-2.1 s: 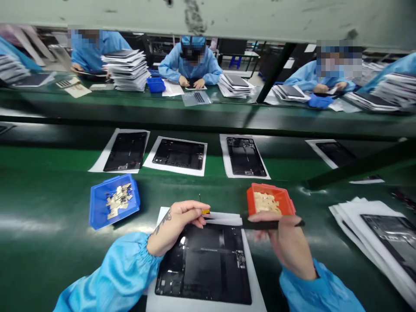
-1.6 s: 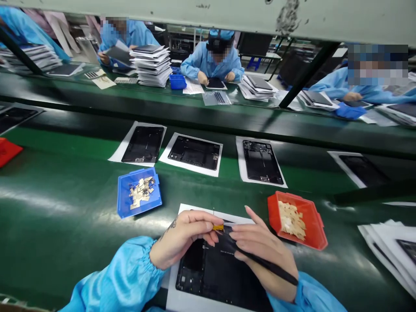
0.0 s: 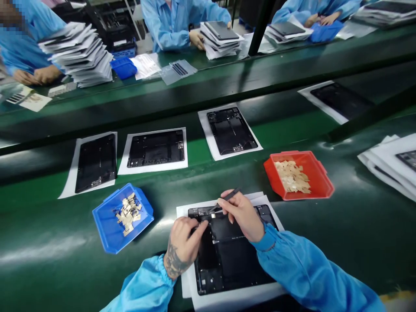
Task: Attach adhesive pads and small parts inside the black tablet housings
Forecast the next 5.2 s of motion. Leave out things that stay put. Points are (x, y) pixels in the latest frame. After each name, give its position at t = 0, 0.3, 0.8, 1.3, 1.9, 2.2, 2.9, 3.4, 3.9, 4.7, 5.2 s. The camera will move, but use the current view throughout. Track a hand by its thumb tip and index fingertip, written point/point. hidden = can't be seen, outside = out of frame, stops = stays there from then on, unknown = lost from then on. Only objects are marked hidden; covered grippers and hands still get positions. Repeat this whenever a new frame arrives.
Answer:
black tweezers: (224, 200) (219, 204) (219, 204) (218, 205) (215, 212) (223, 212) (224, 204) (223, 205) (222, 214) (221, 215) (227, 210)
small gold and black adhesive part: (212, 216) (207, 219) stops
left hand: (198, 230)/(210, 223) (202, 235)/(209, 227) (202, 235)/(207, 227) (202, 233)/(206, 225) (203, 230)/(202, 219) (202, 230)/(202, 219) (203, 230)/(202, 218) (203, 230)/(206, 217) (198, 230)/(208, 215) (198, 234)/(202, 221) (193, 229)/(197, 219)
right hand: (219, 199)/(222, 197) (214, 206)/(217, 203) (212, 208)/(214, 206) (211, 208)/(214, 206) (211, 212)/(213, 212) (215, 214)/(217, 213) (216, 207)/(218, 206) (216, 207)/(219, 208) (217, 217)/(216, 217) (216, 218)/(213, 215) (222, 209)/(217, 213)

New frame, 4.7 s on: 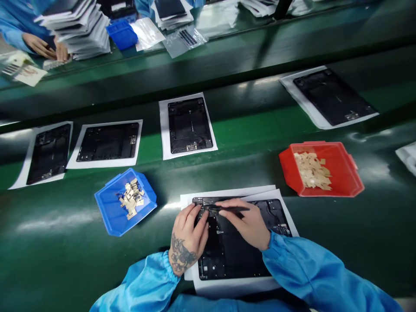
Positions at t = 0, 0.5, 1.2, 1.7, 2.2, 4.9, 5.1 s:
black tablet housing with white liner sheet: (242, 238) (242, 238) (236, 242) (234, 244) (229, 120) (191, 125) (191, 125)
black tablet housing with white liner sheet: (190, 126) (190, 126) (190, 126) (190, 126) (167, 130) (243, 235) (243, 235)
black tweezers: (229, 208) (236, 203) (234, 194) (262, 221) (230, 79) hidden (310, 221)
left hand: (203, 224)/(208, 211) (198, 219)/(202, 209) (188, 204)/(195, 202) (154, 183)/(156, 171) (146, 130)/(143, 131) (124, 197)/(129, 198) (119, 195)/(127, 192)
right hand: (223, 210)/(220, 207) (231, 202)/(225, 205) (231, 197)/(231, 196) (249, 227)/(246, 223) (216, 86)/(226, 90) unknown

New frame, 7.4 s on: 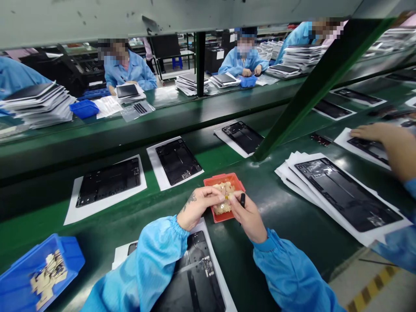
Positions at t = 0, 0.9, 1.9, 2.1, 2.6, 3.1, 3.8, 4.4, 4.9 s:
black tweezers: (242, 200) (238, 208) (236, 205) (182, 247) outside outside (157, 225) (150, 232) (153, 232)
small gold and black adhesive part: (226, 198) (221, 199) (154, 237) (120, 266) (79, 296) (77, 292) (128, 255) (121, 257) (126, 259)
left hand: (226, 197)/(225, 200) (221, 201)/(225, 203) (158, 235)/(167, 227) (132, 258)/(146, 246) (104, 286)/(123, 266) (109, 279)/(127, 262) (122, 266)/(131, 251) (123, 271)/(134, 259) (134, 275)/(140, 264)
right hand: (231, 197)/(232, 203) (226, 203)/(223, 205) (238, 194)/(220, 204) (180, 250)/(171, 247) (136, 305)/outside (129, 304)/(96, 310) (151, 225)/(159, 226) (144, 231)/(153, 229) (146, 235)/(151, 234)

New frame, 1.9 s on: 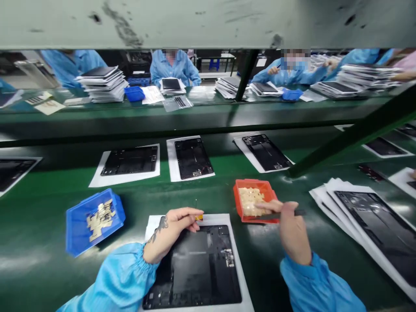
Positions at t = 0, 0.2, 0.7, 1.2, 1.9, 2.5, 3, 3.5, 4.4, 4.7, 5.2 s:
black tweezers: (276, 212) (231, 231) (201, 271) (194, 265) (196, 208) (182, 214) (184, 214) (184, 214) (182, 217) (178, 221) (183, 221)
small gold and black adhesive part: (200, 217) (185, 228) (170, 239) (170, 237) (184, 225) (166, 227) (168, 232) stops
left hand: (197, 217)/(203, 214) (181, 228)/(190, 222) (163, 240)/(175, 231) (165, 237)/(177, 229) (158, 233)/(165, 224) (156, 238)/(166, 232) (164, 245)/(170, 237) (163, 246)/(170, 238) (163, 241)/(166, 229) stops
right hand: (283, 202)/(257, 208) (229, 233)/(217, 229) (186, 264)/(175, 260) (184, 261)/(171, 253) (192, 206)/(196, 210) (179, 211)/(184, 212) (178, 214)/(181, 215) (177, 216)/(180, 216) (176, 217)/(179, 217) (172, 221)/(175, 223) (176, 222)/(179, 223)

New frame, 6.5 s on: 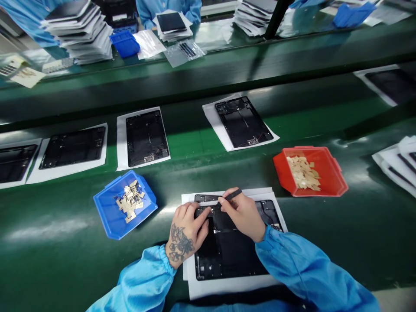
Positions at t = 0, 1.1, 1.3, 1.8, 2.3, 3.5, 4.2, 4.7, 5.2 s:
black tablet housing with white liner sheet: (238, 242) (238, 242) (238, 242) (238, 242) (243, 247) (273, 101) (246, 106) stops
black tablet housing with white liner sheet: (147, 138) (147, 138) (147, 138) (147, 138) (147, 138) (147, 138) (147, 138) (92, 142) (91, 133)
black tweezers: (228, 198) (229, 193) (227, 199) (225, 204) (233, 200) (296, 61) hidden hidden hidden
left hand: (204, 221)/(210, 208) (203, 222)/(211, 210) (203, 222)/(211, 208) (202, 225)/(211, 214) (193, 221)/(202, 216) (188, 206)/(195, 200) (122, 164)/(125, 168) (122, 155)/(117, 154) (116, 139)/(112, 139)
right hand: (222, 199)/(224, 200) (225, 194)/(226, 191) (219, 202)/(220, 199) (220, 202)/(221, 208) (232, 204)/(229, 201) (282, 65)/(288, 63) (209, 173)/(196, 178) (255, 220)/(244, 220) (247, 211)/(240, 216)

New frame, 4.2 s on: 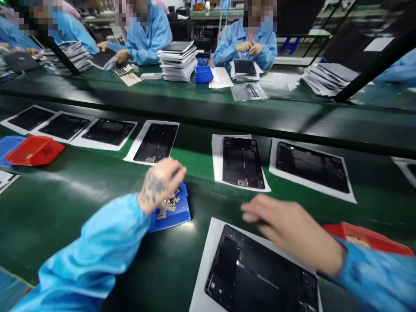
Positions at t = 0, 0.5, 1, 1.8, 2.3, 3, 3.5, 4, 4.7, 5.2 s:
black tablet housing with white liner sheet: (156, 143) (155, 140) (160, 134) (263, 174) hidden outside (261, 290) (261, 297) stops
black tweezers: hidden hidden hidden hidden outside (360, 287) (334, 289) (338, 301) outside outside
small gold and black adhesive part: hidden hidden hidden hidden hidden hidden hidden hidden (184, 200) (370, 306)
left hand: (184, 172)/(181, 175) (169, 158)/(165, 155) (174, 145)/(170, 144) (235, 135)/(228, 129) outside (226, 290)/(230, 274) (184, 228)/(188, 222) (170, 198)/(171, 196) (185, 202)/(181, 198) (389, 309)/(360, 290)
right hand: (260, 216)/(244, 215) (299, 295)/(282, 287) (288, 278)/(277, 278) (265, 173)/(264, 174) outside (332, 283)/(355, 299) (309, 276)/(317, 276) unknown

